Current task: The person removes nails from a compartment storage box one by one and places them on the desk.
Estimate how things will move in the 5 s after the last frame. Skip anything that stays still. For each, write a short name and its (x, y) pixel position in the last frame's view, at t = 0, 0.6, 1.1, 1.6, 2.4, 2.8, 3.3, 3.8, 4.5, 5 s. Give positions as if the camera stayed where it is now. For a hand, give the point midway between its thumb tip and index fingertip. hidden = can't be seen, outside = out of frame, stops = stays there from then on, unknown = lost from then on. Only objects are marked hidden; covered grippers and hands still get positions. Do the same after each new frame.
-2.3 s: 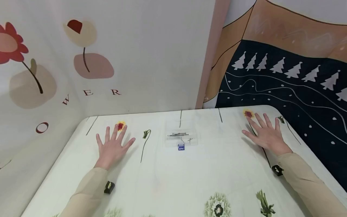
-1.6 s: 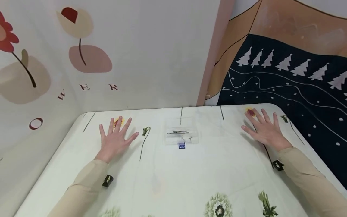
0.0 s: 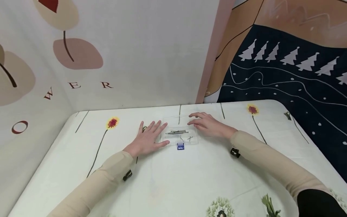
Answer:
long metal nail: hidden hidden hidden hidden hidden hidden hidden (182, 130) (187, 128) (194, 124)
right hand: (187, 125) (182, 125) (179, 131) (179, 133) (182, 132) (182, 133) (182, 132) (183, 131) (189, 127) (196, 125)

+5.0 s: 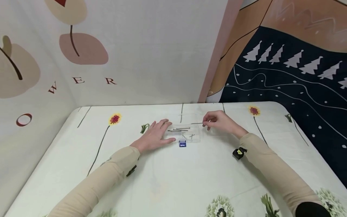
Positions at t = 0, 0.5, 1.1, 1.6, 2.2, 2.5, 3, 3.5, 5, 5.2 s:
long metal nail: (197, 123) (204, 128) (215, 128) (220, 126) (224, 128) (225, 129) (225, 130) hidden hidden hidden
right hand: (199, 124) (206, 128) (217, 128) (222, 127) (226, 128) (225, 125) (216, 120) (196, 121) (177, 130) (178, 130)

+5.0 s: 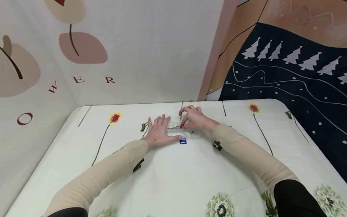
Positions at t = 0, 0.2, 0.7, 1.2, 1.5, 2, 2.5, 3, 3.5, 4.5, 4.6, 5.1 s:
long metal nail: hidden hidden hidden hidden hidden (178, 128) (182, 126) (191, 126) (207, 128) (224, 129) (224, 129) hidden
right hand: (177, 128) (177, 129) (175, 128) (175, 129) (177, 129) (178, 128) (183, 125) (194, 126) (208, 128) (226, 131) (226, 130) (212, 128)

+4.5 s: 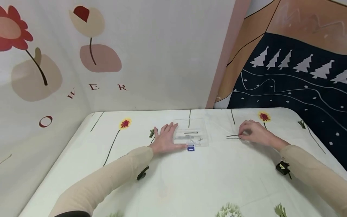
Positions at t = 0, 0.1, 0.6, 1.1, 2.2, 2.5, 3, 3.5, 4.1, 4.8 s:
long metal nail: hidden hidden hidden hidden hidden hidden hidden hidden (189, 133) (203, 131)
right hand: (235, 138) (235, 138) (221, 135) (198, 133) (178, 136) (178, 135) (182, 134) (182, 135) (188, 135) (197, 129)

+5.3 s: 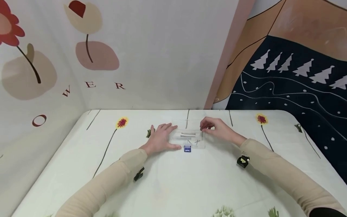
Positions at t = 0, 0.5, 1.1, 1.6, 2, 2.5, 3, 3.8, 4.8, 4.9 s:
long metal nail: (202, 135) (206, 128) (218, 129) (227, 135) (231, 135) (236, 137) stops
right hand: (197, 129) (206, 122) (218, 123) (229, 132) (235, 136) (236, 132) (219, 129) (194, 129) (185, 139) (185, 138)

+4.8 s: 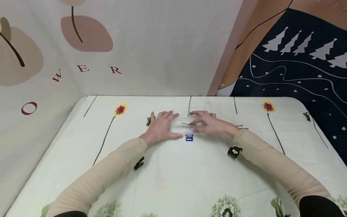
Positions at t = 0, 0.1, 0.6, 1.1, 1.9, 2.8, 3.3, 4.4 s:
long metal nail: hidden hidden (184, 125) (187, 124) (189, 122) (209, 121) (221, 119) (239, 122)
right hand: (187, 129) (186, 129) (185, 127) (186, 126) (191, 122) (210, 121) (220, 119) (237, 123)

